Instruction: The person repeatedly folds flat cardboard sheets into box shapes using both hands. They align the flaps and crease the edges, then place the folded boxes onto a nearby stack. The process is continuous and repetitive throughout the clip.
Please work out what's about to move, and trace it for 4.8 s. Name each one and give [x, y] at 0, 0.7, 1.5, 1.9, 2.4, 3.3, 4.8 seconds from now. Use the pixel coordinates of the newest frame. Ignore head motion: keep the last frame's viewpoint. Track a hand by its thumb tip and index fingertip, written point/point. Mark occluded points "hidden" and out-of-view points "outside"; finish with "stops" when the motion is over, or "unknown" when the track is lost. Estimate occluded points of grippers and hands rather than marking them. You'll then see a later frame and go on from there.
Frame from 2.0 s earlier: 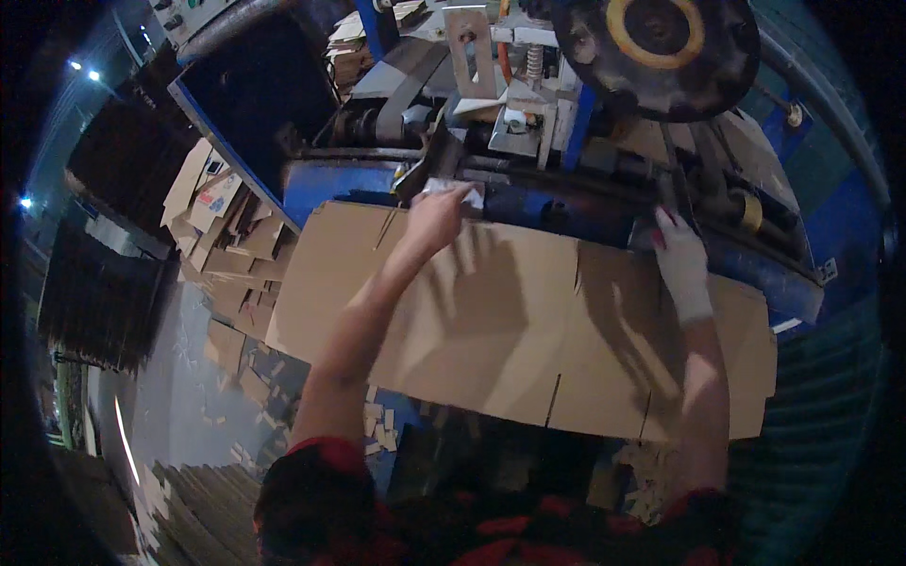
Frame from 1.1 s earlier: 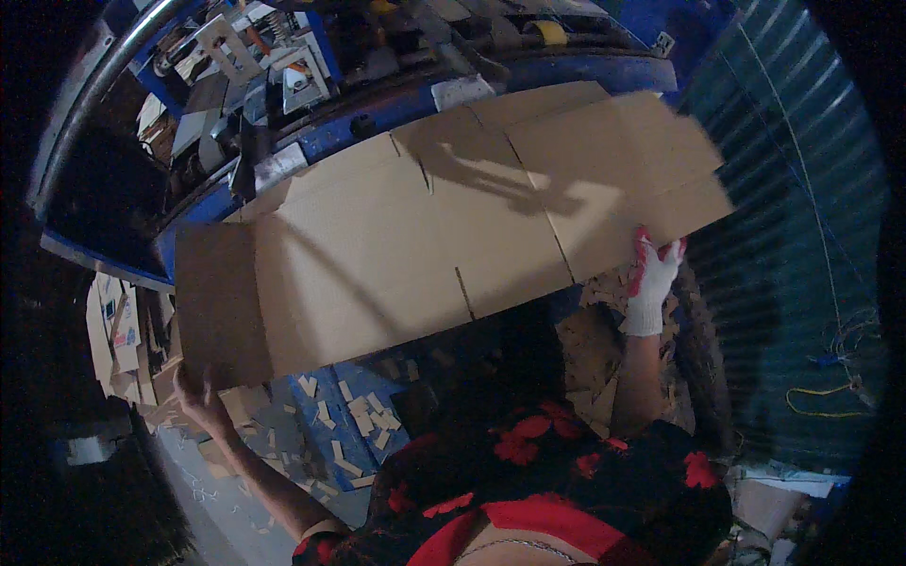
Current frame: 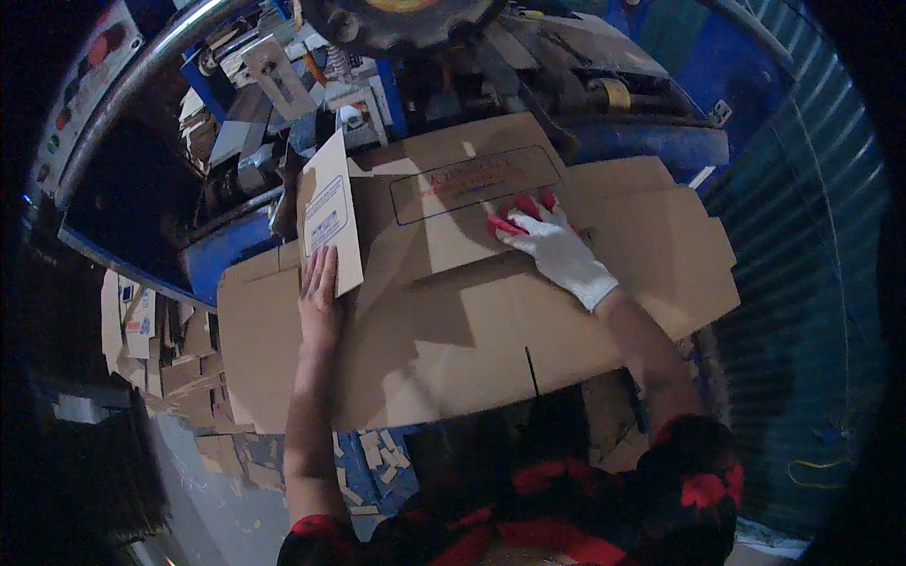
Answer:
flat cardboard box blank: [481, 325] [481, 325] [485, 341] [458, 273] [420, 138] hidden hidden
flat cardboard box blank: hidden hidden hidden [470, 360] [470, 360] [487, 311] [413, 139]
left hand: [348, 285]/[330, 247] [266, 349]/[246, 343] [269, 421]/[231, 403] [341, 349]/[327, 310] [320, 193]/[319, 166] [259, 391]/[236, 389] [336, 180]/[324, 150]
right hand: [535, 241]/[498, 230] [627, 254]/[644, 217] [626, 374]/[639, 343] [562, 306]/[536, 287] [500, 158]/[473, 139] [689, 335]/[703, 329] [499, 140]/[472, 123]

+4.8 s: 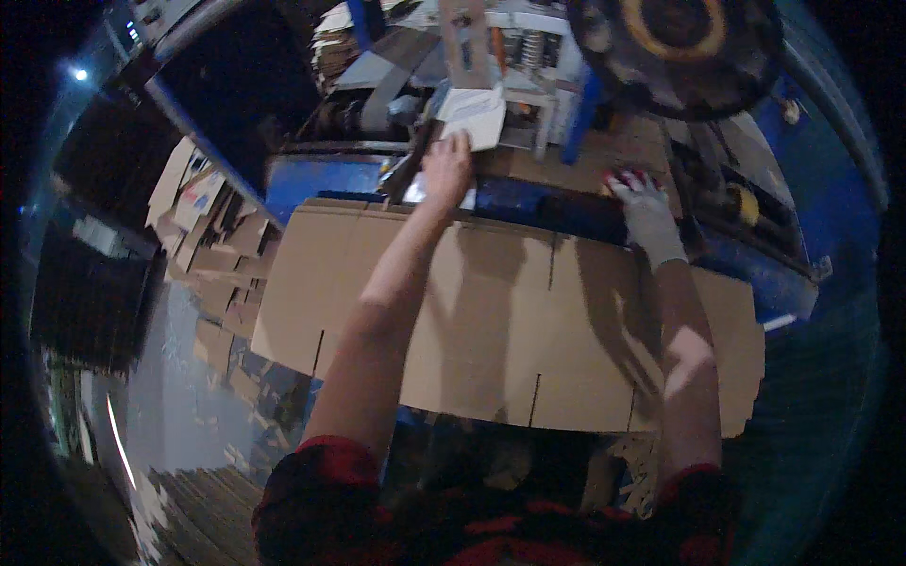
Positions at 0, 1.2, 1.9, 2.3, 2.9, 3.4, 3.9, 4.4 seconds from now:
flat cardboard box blank: [510, 323] [542, 357] [480, 325] [490, 330] [528, 269] [548, 181] hidden hidden
flat cardboard box blank: hidden hidden [689, 379] [689, 379] [689, 379] [689, 379] [482, 326] [523, 352]
left hand: [459, 165]/[460, 132] [249, 321]/[219, 295] [364, 370]/[380, 346] [349, 369]/[365, 341] [415, 322]/[427, 288] [449, 189]/[464, 158] [281, 313]/[257, 304] [270, 339]/[238, 331]
right hand: [631, 202]/[614, 175] [706, 435]/[744, 435] [558, 443]/[556, 405] [572, 434]/[561, 403] [629, 354]/[619, 328] [640, 237]/[625, 205] [677, 386]/[698, 359] [686, 455]/[701, 444]

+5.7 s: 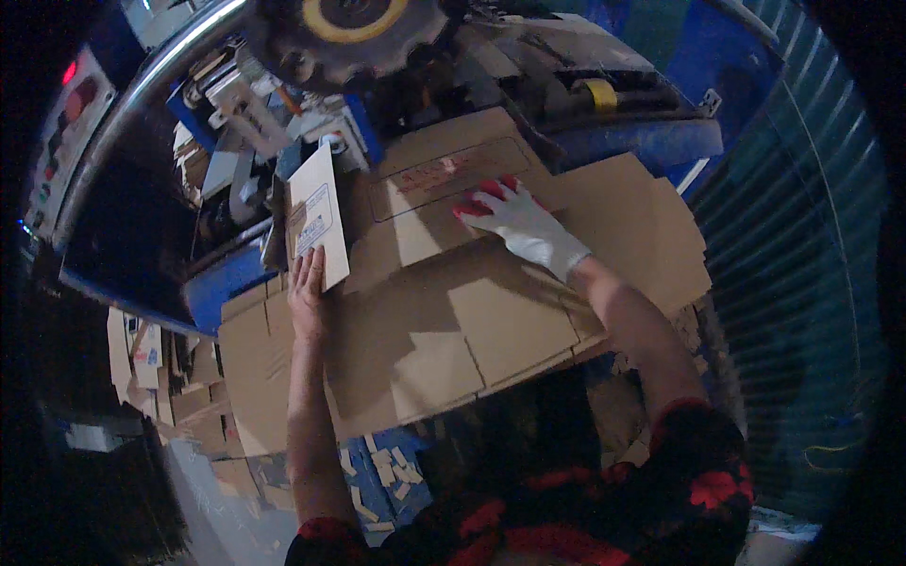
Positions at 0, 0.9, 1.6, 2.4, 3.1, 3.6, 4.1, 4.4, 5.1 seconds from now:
flat cardboard box blank: [460, 318] [467, 302] [402, 342] [443, 326] [446, 320] [441, 319] [439, 318] [432, 321] [429, 276]
left hand: [332, 282]/[317, 247] [253, 417]/[237, 413] [280, 458]/[252, 421] [340, 417]/[340, 386] [385, 357]/[378, 325] [392, 351]/[383, 320] [368, 365]/[348, 336] [374, 377]/[350, 343] [319, 366]/[305, 336]
right hand: [501, 221]/[463, 214] [632, 341]/[668, 305] [538, 403]/[522, 369] [542, 383]/[521, 364] [558, 293]/[572, 260] [567, 286]/[578, 252] [568, 281]/[574, 244] [547, 342]/[540, 297] [566, 319]/[540, 301]

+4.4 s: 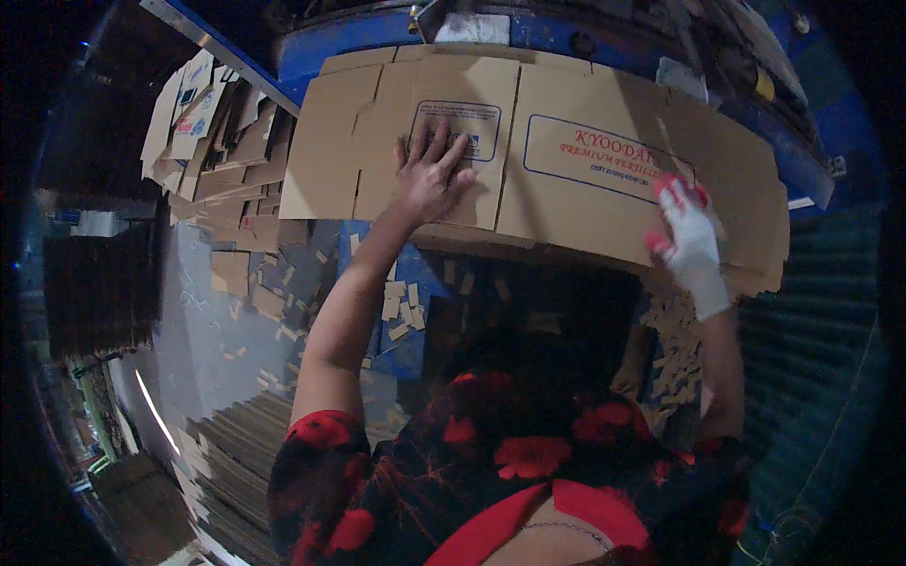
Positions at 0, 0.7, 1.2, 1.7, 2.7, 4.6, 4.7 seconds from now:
flat cardboard box blank: [545, 163] [588, 111] [602, 35] hidden hidden hidden hidden
flat cardboard box blank: [340, 149] [340, 149] [340, 149] [340, 149] [544, 174] [574, 105] [574, 104]
left hand: [471, 182]/[462, 140] [427, 141]/[437, 100] [459, 38]/[478, 9] [339, 118]/[320, 99] [427, 233]/[454, 195] [471, 140]/[488, 110] [474, 141]/[489, 112]
right hand: [650, 235]/[664, 191] [680, 223]/[670, 192] [672, 100]/[660, 72] [710, 206]/[742, 191] [634, 290]/[617, 259] [660, 177]/[644, 150] [661, 174]/[645, 148]

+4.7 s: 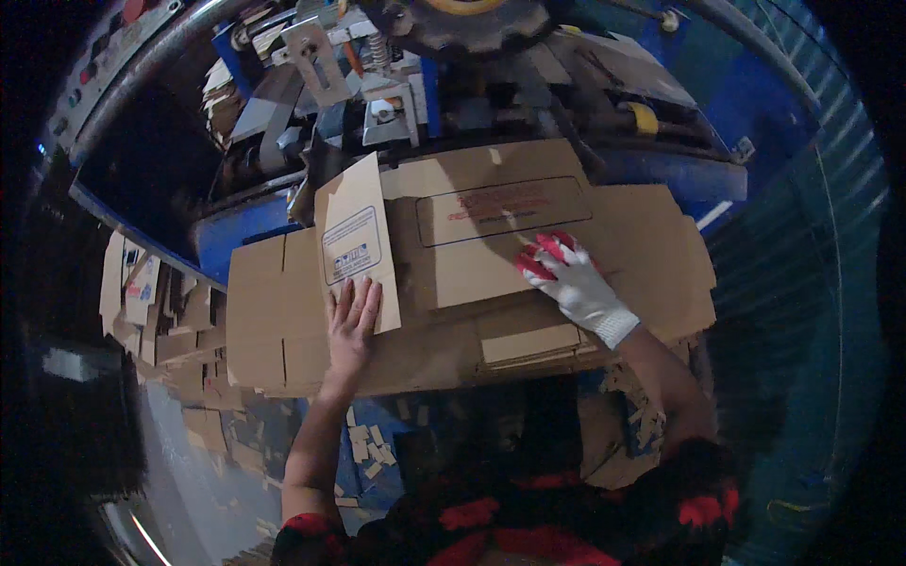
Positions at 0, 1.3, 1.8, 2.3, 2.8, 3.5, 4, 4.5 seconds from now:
flat cardboard box blank: [470, 340] [470, 340] [439, 313] [480, 316] [485, 347] [433, 338] [451, 261] [444, 147]
left hand: [368, 312]/[372, 284] [318, 267]/[297, 246] [264, 361]/[238, 361] [232, 346]/[233, 329] [214, 366]/[221, 351] [364, 404]/[381, 374] [346, 318]/[346, 285] [349, 188]/[343, 169]
right hand: [546, 286]/[524, 267] [590, 207]/[588, 174] [656, 332]/[688, 320] [653, 334]/[693, 336] [683, 349]/[688, 336] [565, 393]/[529, 368] [559, 301]/[527, 278] [526, 169]/[495, 151]

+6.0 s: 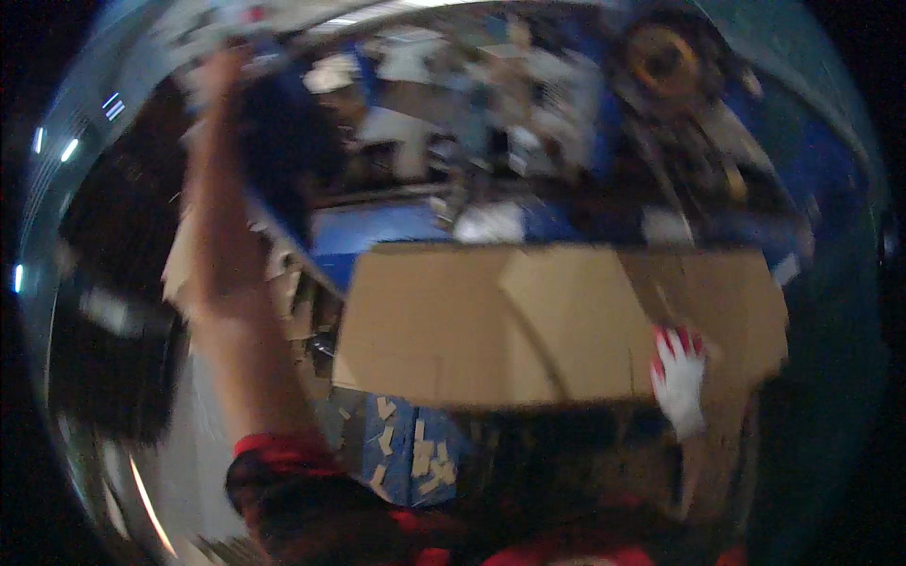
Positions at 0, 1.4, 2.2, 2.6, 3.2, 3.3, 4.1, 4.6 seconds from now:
flat cardboard box blank: [559, 323] [592, 332] [587, 329] [608, 336] [581, 312] [576, 269] hidden hidden
flat cardboard box blank: hidden hidden hidden hidden [586, 396] [586, 396] [586, 396] [612, 341]
left hand: [256, 66]/[235, 48] [315, 359]/[301, 349] [338, 355]/[301, 352] [345, 378]/[352, 373] [454, 365]/[449, 333] [471, 329]/[472, 295] [374, 323]/[367, 305] [317, 352]/[298, 340]
right hand: [651, 362]/[657, 331] [740, 366]/[757, 371] [747, 365]/[772, 354] [737, 399]/[747, 384] [677, 361]/[662, 334] [672, 330]/[656, 302] [703, 304]/[717, 277] [737, 409]/[759, 409]

